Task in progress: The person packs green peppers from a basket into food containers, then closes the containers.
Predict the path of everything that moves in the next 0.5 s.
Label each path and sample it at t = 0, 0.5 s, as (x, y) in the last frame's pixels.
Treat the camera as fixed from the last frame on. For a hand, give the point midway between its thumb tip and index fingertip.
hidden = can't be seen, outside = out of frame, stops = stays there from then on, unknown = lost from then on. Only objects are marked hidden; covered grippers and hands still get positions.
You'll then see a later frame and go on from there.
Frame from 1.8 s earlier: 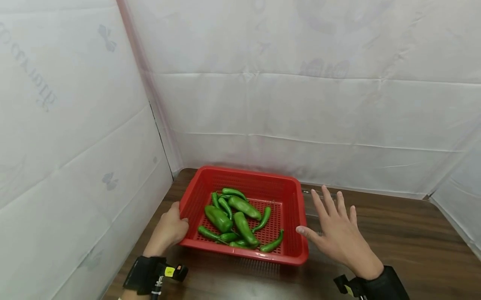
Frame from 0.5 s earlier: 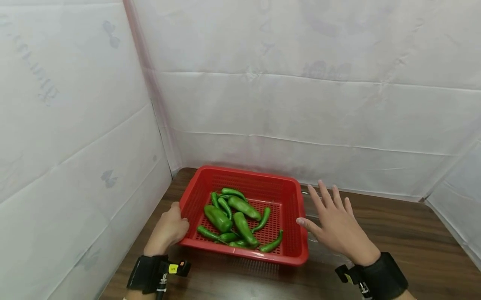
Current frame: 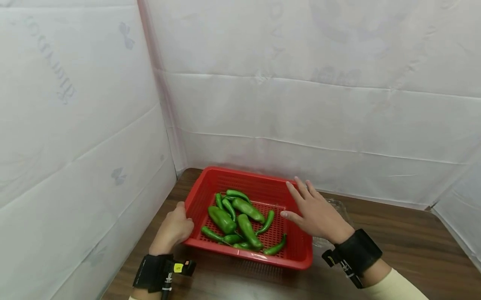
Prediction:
right hand: (281, 200) (251, 196)

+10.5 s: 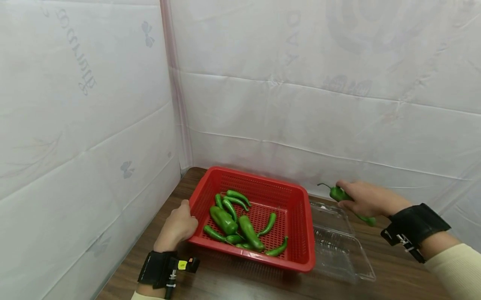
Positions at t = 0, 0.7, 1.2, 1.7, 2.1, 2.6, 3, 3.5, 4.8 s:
large long green pepper: (350, 203) (353, 208) (353, 212) (352, 216) (350, 220) (349, 223) (346, 227) (346, 233) (341, 241)
right hand: (330, 199) (333, 204) (333, 211) (330, 214) (330, 218) (327, 220) (324, 222) (325, 229) (319, 237)

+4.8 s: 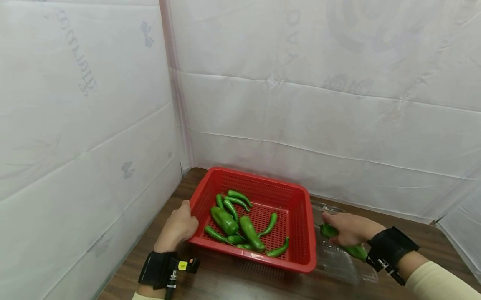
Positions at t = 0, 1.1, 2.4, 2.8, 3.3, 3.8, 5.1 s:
large long green pepper: (343, 241) (341, 247) (337, 254) stops
right hand: (321, 238) (319, 241) (316, 248) stops

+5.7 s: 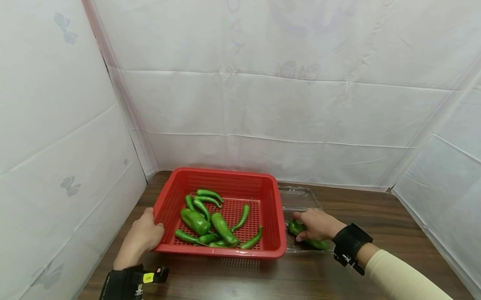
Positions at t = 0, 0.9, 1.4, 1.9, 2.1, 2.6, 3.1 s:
right hand: (289, 234) (289, 234) (289, 227) (287, 209) (284, 203) (266, 199) (249, 196)

